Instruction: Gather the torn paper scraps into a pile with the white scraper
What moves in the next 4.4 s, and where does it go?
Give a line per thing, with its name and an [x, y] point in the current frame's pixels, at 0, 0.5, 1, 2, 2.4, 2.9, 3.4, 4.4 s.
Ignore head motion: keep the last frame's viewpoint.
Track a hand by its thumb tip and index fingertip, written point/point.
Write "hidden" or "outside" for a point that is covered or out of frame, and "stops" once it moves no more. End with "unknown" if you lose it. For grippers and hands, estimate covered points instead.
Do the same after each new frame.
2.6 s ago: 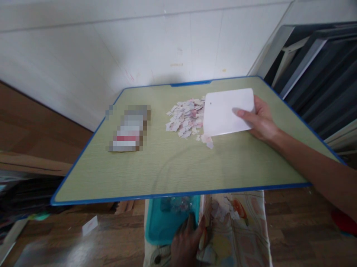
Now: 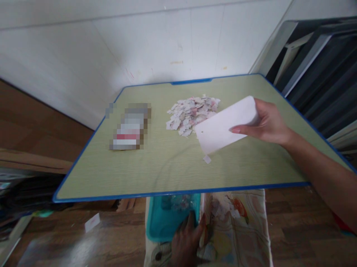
white plastic scraper: [226, 125] [226, 124] [228, 124] [225, 124] [236, 128] [232, 147] [224, 126] [199, 155]
small torn paper scrap: [207, 159] [207, 159] [207, 159] [207, 159] [217, 163] [229, 188] hidden hidden
left hand: outside/[203, 214] [200, 259]/[203, 214] [199, 255]/[203, 214] [204, 264]/[203, 214] outside/[203, 214] outside/[202, 215] [202, 265]/[203, 214] [200, 266]/[204, 216]
right hand: [234, 132]/[231, 113] [232, 134]/[238, 120] [232, 135]/[239, 119] [232, 132]/[231, 113] [245, 136]/[242, 118] [245, 147]/[233, 134] [232, 128]/[226, 114] [214, 157]/[205, 139]

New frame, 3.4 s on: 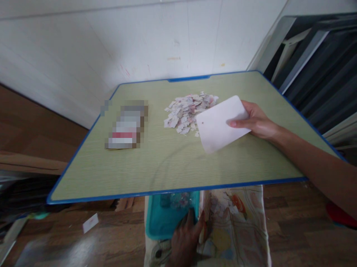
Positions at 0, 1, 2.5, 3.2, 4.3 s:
white plastic scraper: [223, 124] [198, 153] [226, 116] [224, 123] [227, 116]
left hand: [201, 261]/[202, 211] [199, 262]/[203, 213] [201, 261]/[202, 211] [199, 258]/[202, 211] [196, 249]/[203, 211]
right hand: [231, 126]/[225, 111] [213, 154]/[204, 136] [234, 115]/[231, 103] [232, 124]/[227, 111] [233, 118]/[233, 105]

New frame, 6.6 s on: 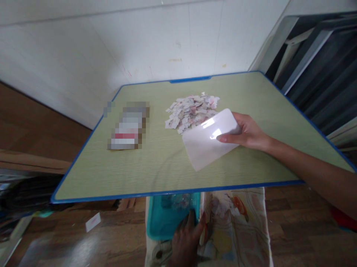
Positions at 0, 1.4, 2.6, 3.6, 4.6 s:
white plastic scraper: [211, 139] [203, 154] [201, 151] [233, 109] [231, 120]
torn paper scrap: hidden hidden hidden [209, 141] [209, 150]
left hand: [198, 261]/[203, 213] outside/[202, 214] [195, 258]/[203, 213] [195, 239]/[203, 211] [194, 232]/[204, 211]
right hand: [222, 140]/[216, 125] [218, 155]/[210, 139] [217, 154]/[209, 137] [239, 110]/[237, 101] [238, 120]/[237, 111]

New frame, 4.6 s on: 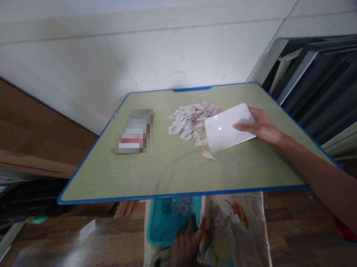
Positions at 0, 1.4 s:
white plastic scraper: [230, 128] [231, 148]
torn paper scrap: [209, 155] [227, 185]
right hand: [236, 128]/[235, 119] [239, 144]/[230, 134]

